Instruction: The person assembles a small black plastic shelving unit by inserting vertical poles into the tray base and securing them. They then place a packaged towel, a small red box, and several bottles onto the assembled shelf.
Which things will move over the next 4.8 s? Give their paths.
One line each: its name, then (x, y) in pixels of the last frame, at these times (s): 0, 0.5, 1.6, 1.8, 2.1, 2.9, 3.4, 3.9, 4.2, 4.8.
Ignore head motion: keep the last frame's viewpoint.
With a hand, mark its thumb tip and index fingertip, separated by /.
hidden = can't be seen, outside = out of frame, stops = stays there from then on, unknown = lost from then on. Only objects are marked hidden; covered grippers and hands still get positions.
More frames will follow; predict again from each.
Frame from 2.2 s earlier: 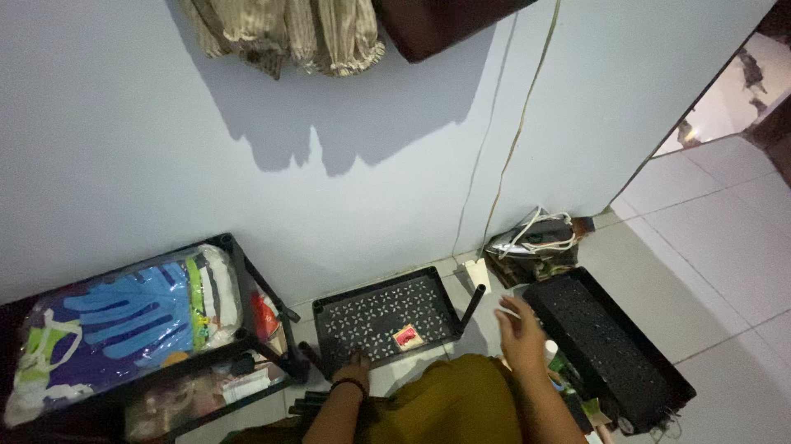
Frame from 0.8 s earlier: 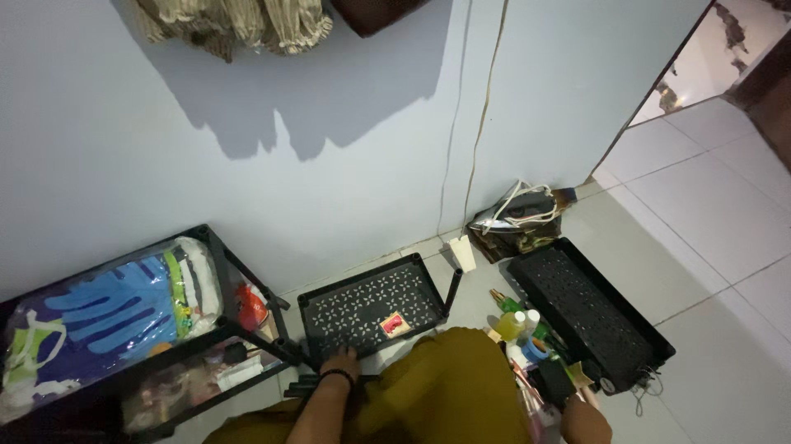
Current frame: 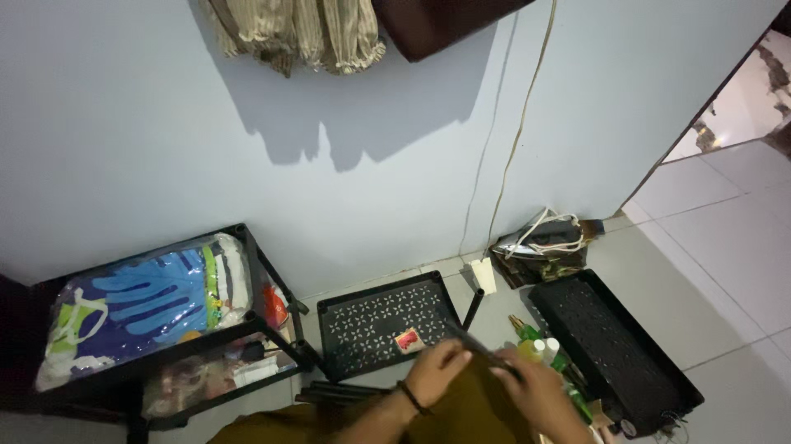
black plastic pole: (482, 350) (389, 292) (427, 261) (438, 261) (439, 250) stops
left hand: (465, 356)/(462, 353) (392, 289)/(394, 286) (431, 265)/(433, 266) (441, 268)/(437, 271) (444, 255)/(441, 252) (443, 256)/(440, 258) (440, 256)/(438, 257) (440, 256)/(438, 256) (434, 297)/(431, 284) (376, 357)/(378, 346)
right hand: (497, 375)/(498, 362) (468, 290)/(482, 278) (481, 291)/(471, 313) (480, 291)/(469, 312) (481, 291)/(469, 312) (477, 287)/(466, 308) (475, 287)/(466, 310) (476, 289)/(466, 309) (474, 288)/(465, 309) (509, 305)/(503, 299)

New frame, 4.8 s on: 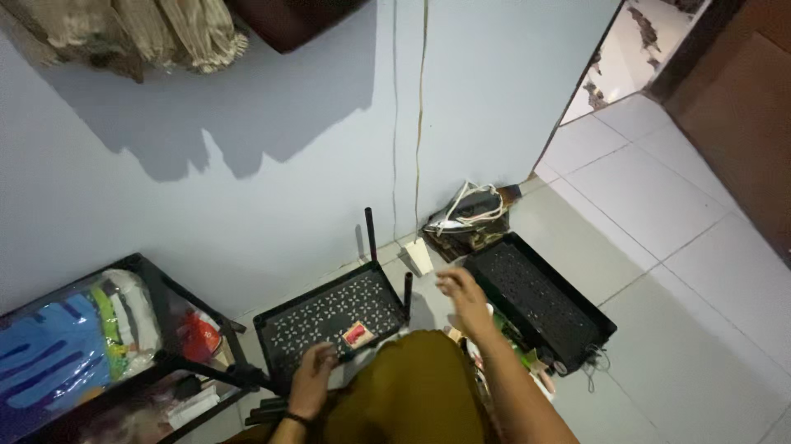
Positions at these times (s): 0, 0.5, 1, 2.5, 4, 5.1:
black plastic pole: hidden hidden hidden (486, 373) (242, 300) (229, 303)
left hand: (329, 357)/(330, 344) (322, 362)/(322, 351) (323, 366)/(327, 357) (326, 365)/(329, 356) (246, 292)/(242, 292) (232, 298)/(229, 299)
right hand: (448, 281)/(442, 275) (493, 403)/(488, 392) (489, 396)/(486, 372) (508, 392)/(502, 386) (408, 301)/(417, 281) (406, 299)/(408, 296)

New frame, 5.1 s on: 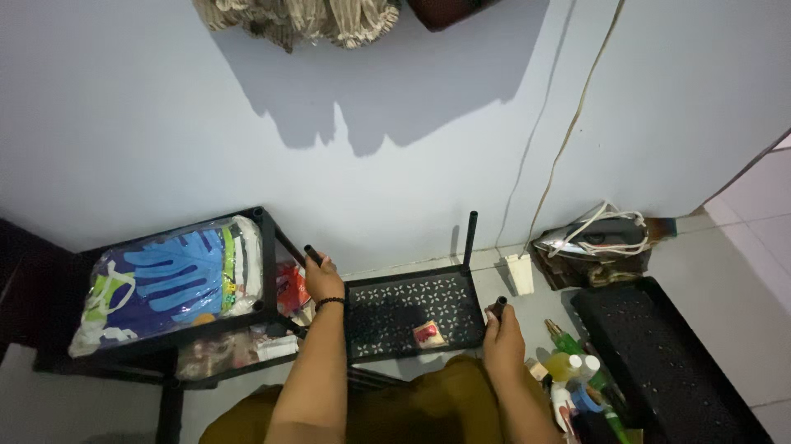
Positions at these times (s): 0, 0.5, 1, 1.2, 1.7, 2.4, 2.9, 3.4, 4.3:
left hand: (326, 259)/(323, 259) (323, 258)/(320, 259) (326, 255)/(322, 256) (335, 254)/(329, 253) (329, 255)/(325, 256) (329, 259)/(324, 259) (329, 259)/(320, 258) (367, 334)/(377, 321) (325, 333)/(330, 319)
right hand: (491, 314)/(494, 311) (492, 313)/(494, 309) (490, 314)/(494, 311) (491, 313)/(494, 310) (491, 313)/(494, 313) (492, 314)/(496, 311) (487, 313)/(490, 310) (491, 306)/(495, 301) (493, 300)/(496, 294)

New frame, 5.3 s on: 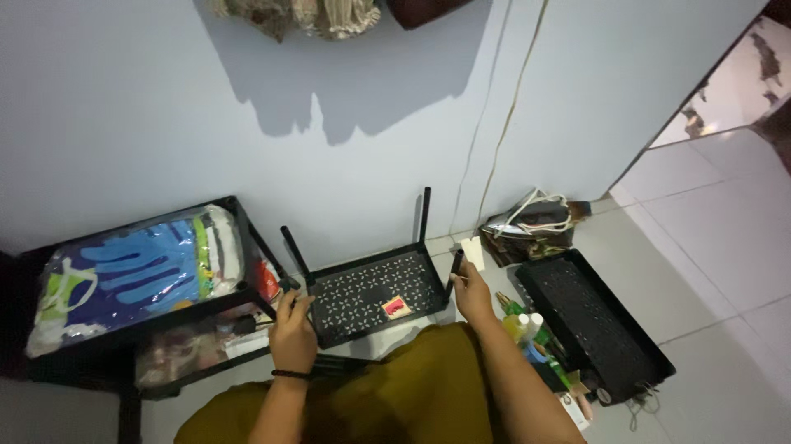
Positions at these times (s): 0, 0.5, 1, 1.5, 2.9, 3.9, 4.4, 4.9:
left hand: (300, 312)/(309, 299) (303, 310)/(310, 299) (302, 315)/(312, 300) (302, 313)/(312, 299) (350, 314)/(357, 304) (359, 366)/(356, 348) stops
right hand: (454, 275)/(461, 262) (551, 327)/(551, 323) (526, 386)/(542, 350) (535, 376)/(538, 358) (554, 365)/(558, 363) (517, 354)/(520, 350) (511, 346)/(514, 343) (516, 356)/(515, 342)

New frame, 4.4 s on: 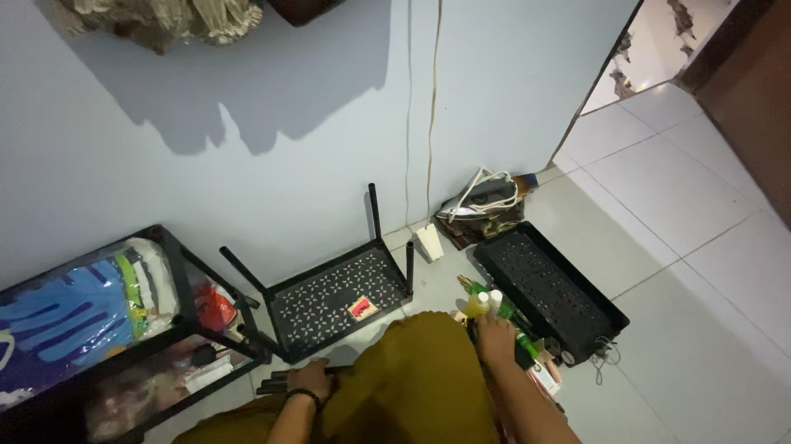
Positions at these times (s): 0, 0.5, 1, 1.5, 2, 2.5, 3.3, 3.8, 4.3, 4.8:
white bottle with purple label: hidden hidden (492, 343) (474, 301) (359, 262) (356, 252) (352, 250) (360, 242) stops
left hand: (333, 374)/(326, 360) (328, 373)/(325, 361) (330, 366)/(328, 354) (320, 361)/(321, 344) (327, 364)/(325, 346) (326, 362)/(323, 355) (316, 363)/(326, 352) (320, 357)/(324, 357) (321, 357)/(322, 343) (325, 352)/(320, 333)
right hand: (477, 326)/(479, 323) (483, 335)/(480, 322) (507, 333)/(499, 328) (487, 286)/(483, 280) (356, 242)/(345, 235) (351, 248)/(350, 234) (343, 233)/(339, 237) (459, 294)/(455, 289) (462, 336)/(473, 318) (479, 352)/(491, 330)

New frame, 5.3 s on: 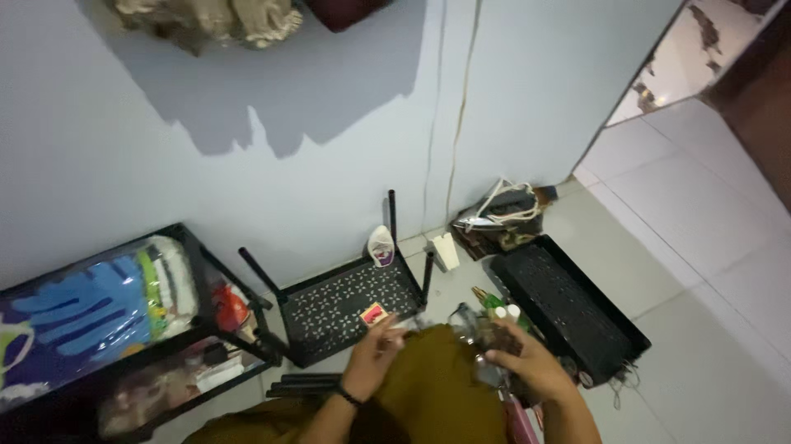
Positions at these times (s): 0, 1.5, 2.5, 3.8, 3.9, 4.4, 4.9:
dark-framed glasses: (476, 345) (404, 294) (399, 295) (390, 298) (389, 299) stops
left hand: (397, 341)/(391, 315) (401, 299)/(389, 292) (396, 283)/(404, 285) (377, 309)/(378, 297) stops
right hand: (489, 355)/(489, 324) (394, 295)/(406, 282) (400, 291)/(396, 284) (405, 284)/(399, 281) (404, 282)/(398, 280) (404, 284)/(397, 282) (400, 285)/(394, 288)

